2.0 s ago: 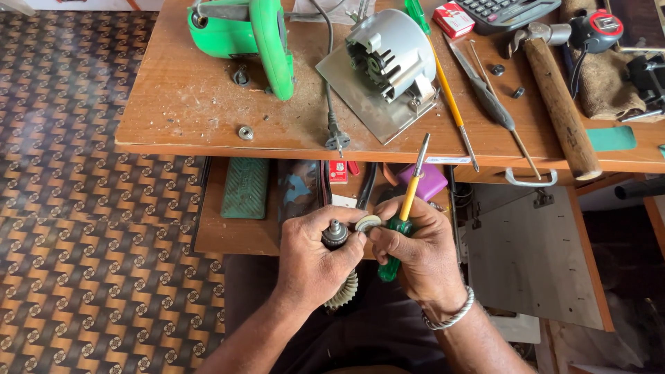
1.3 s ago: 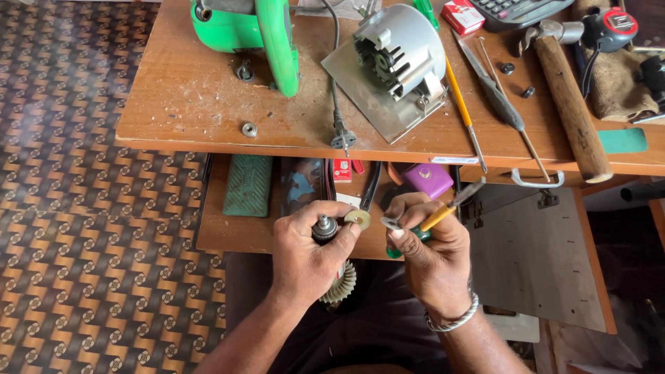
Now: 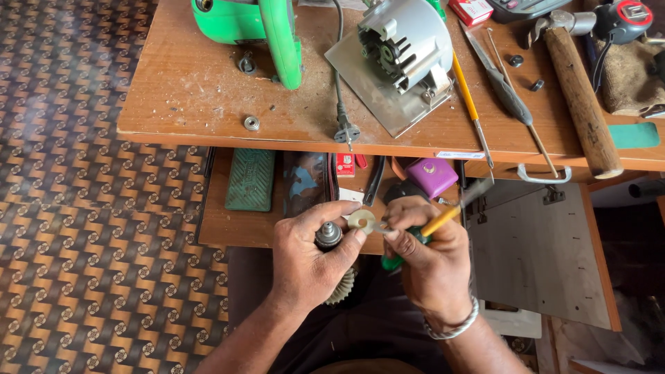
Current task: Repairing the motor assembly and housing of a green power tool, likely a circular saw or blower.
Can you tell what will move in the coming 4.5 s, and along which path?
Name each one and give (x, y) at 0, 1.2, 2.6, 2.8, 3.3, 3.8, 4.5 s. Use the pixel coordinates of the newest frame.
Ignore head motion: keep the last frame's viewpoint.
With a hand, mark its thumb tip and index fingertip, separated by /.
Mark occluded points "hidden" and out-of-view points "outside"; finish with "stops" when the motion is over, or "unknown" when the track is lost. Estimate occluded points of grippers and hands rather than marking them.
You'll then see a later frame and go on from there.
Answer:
motor armature with fan: (332, 264) (331, 268) (334, 270) (335, 270) (340, 281) (341, 304) (340, 302)
short green-handled yellow screwdriver: (434, 224) (438, 219) (416, 236) (417, 235) (432, 229) (412, 240) (399, 230)
beige insulating washer: (361, 221) (359, 225) (364, 232) (363, 232) (378, 227) (356, 245) (362, 253)
thin metal washer: (387, 230) (394, 213) (367, 232) (367, 232) (379, 226) (356, 248) (360, 259)
left hand: (359, 232)/(356, 204) (359, 234)/(357, 210) (361, 240)/(363, 225) (361, 242)/(363, 225) (371, 255)/(356, 190) (383, 275)/(365, 207) (386, 285)/(363, 205)
right hand: (391, 233)/(395, 225) (404, 220)/(406, 214) (372, 239)/(373, 229) (371, 240)/(371, 230) (385, 231)/(388, 225) (365, 258)/(369, 250) (372, 265)/(364, 235)

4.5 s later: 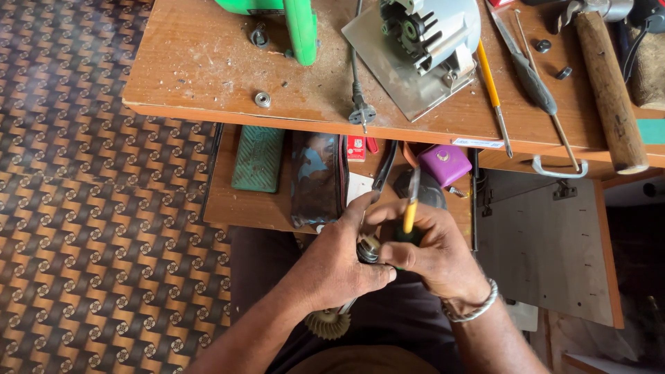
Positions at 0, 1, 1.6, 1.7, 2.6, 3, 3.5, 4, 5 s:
motor armature with fan: (345, 291) (354, 275) (348, 276) (345, 277) (345, 314) (354, 332) (350, 339) (349, 337) (339, 329)
short green-handled yellow screwdriver: (409, 221) (420, 248) (422, 222) (432, 213) (414, 209) (404, 221) (401, 220) (399, 224) (362, 248)
beige insulating washer: (370, 243) (367, 257) hidden hidden (399, 208) (381, 234) (380, 233) (383, 243) (342, 260)
thin metal washer: (368, 248) (367, 257) (361, 240) (357, 237) (361, 264) (363, 277) (364, 279) (365, 282) hidden
left hand: (394, 276)/(372, 194) (390, 268)/(356, 161) (382, 255)/(348, 164) (379, 255)/(350, 169) (347, 249)/(358, 250) (351, 263)/(376, 276) (349, 271)/(374, 281) (352, 267)/(373, 285) (317, 246)/(350, 269)
right hand: (380, 255)/(373, 225) (373, 276)/(367, 246) (392, 245)/(384, 211) (402, 225)/(406, 213) (415, 196)/(393, 193) (395, 223)/(374, 224) (400, 216)/(390, 227) (395, 217)/(392, 233) (342, 275)/(345, 259)

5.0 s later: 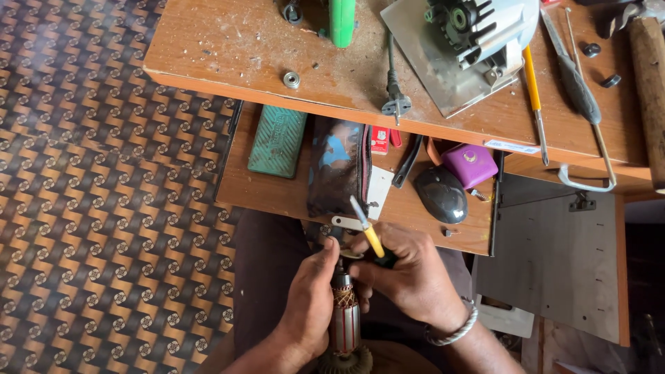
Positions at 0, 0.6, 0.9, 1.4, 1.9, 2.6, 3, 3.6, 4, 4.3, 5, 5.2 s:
motor armature with fan: (345, 324) (338, 315) (328, 284) (265, 224) (263, 229) (249, 244) (260, 248) (267, 246) stops
short green-handled yellow screwdriver: (375, 244) (412, 213) (412, 215) (413, 218) (409, 157) (285, 69) (326, 41) (336, 33) (350, 42) stops
beige insulating washer: (352, 253) (378, 230) (377, 230) (379, 235) hidden hidden (300, 70) stops
thin metal washer: hidden (380, 229) (379, 229) (381, 234) hidden hidden (297, 85) stops
left hand: (328, 237)/(360, 264) (319, 248)/(342, 255) (303, 223)/(322, 223) (226, 187)/(253, 184) (215, 189)/(247, 183) (214, 207)/(231, 207) (233, 213)/(244, 211) (242, 214)/(255, 210) stops
right hand: (352, 269)/(356, 254) (389, 225)/(384, 220) (386, 225)/(383, 221) (389, 231)/(386, 225) (377, 173)/(387, 164) (295, 84)/(304, 69) (334, 73)/(341, 46) (339, 41)/(349, 27) (301, 52)/(318, 50) (303, 59)/(320, 58) (294, 104)/(294, 89) (292, 114)/(294, 107)

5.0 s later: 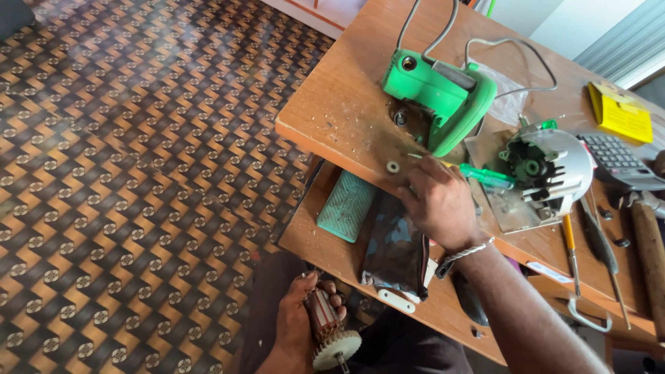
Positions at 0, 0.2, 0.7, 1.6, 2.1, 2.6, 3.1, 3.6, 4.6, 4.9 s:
motor armature with fan: (323, 315) (324, 314) (327, 310) (344, 284) (424, 292) (480, 305) (501, 319) (465, 300) (490, 311) (491, 302)
left hand: (311, 274)/(317, 277) (309, 273)/(317, 276) (300, 273)/(324, 270) (309, 268)/(321, 251) (396, 294)/(389, 255) (467, 319)/(440, 268) (515, 358)/(470, 306) (462, 323)/(440, 262) (508, 349)/(502, 312) (485, 309)/(488, 310)
right hand: (402, 196)/(409, 186) (410, 205)/(415, 201) (362, 254)/(360, 252) (388, 299)/(394, 289) (494, 335)/(480, 313) (547, 330)/(527, 308) (563, 341)/(509, 280) (524, 325)/(505, 277) (513, 341)/(474, 264) (547, 297)/(479, 235)

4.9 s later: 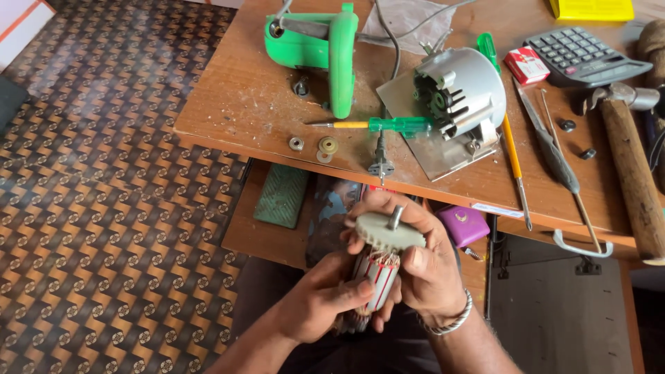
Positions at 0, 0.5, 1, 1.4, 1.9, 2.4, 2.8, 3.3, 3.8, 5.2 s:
motor armature with fan: (376, 273) (387, 269) (399, 263) (388, 237) (381, 226) (364, 227) (405, 250) (410, 257) (389, 226) (391, 244)
left hand: (369, 283)/(390, 280) (363, 266)/(393, 282) (376, 214)/(370, 195) (354, 203)/(357, 209) (345, 216)/(364, 213) (337, 221)/(359, 228) (347, 242)/(370, 222) (353, 247)/(379, 226) (360, 244)/(380, 270) (348, 264)/(376, 258)
right hand: (412, 262)/(367, 205) (442, 195)/(357, 185) (439, 191)/(370, 209) (425, 218)/(382, 205) (398, 232)/(380, 224) (386, 249)/(379, 207) (405, 262)/(397, 229) (412, 268)/(400, 228) (404, 260)/(379, 245) (387, 248)/(383, 229)

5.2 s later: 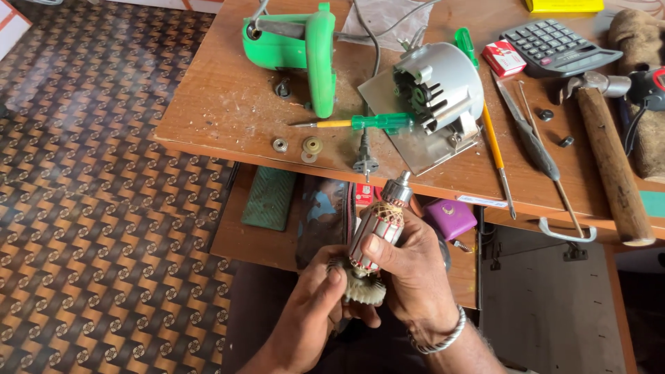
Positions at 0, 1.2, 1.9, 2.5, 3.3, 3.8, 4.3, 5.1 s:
motor armature with fan: (375, 239) (236, 145) (254, 111) (232, 93) stops
green power tool housing: (295, 52) (295, 52) (295, 52) (303, 41) (327, 95) (314, 107) (311, 103) (286, 125)
grey plastic baffle ring: hidden hidden hidden hidden (370, 93) (345, 109) (345, 115) (526, 120)
left hand: (333, 261)/(363, 253) (188, 145)/(193, 128) (228, 102)/(196, 66) (255, 202)/(247, 176) (335, 112)/(359, 76) (309, 104)/(346, 78) (257, 87)/(309, 63) (250, 87)/(300, 65)
right hand: (371, 243)/(367, 224) (367, 288)/(367, 271) (371, 265)/(374, 244) (311, 63)/(325, 43) (309, 180)/(319, 142) (305, 162)/(323, 114) (297, 141)/(342, 140) (517, 155)/(517, 136)

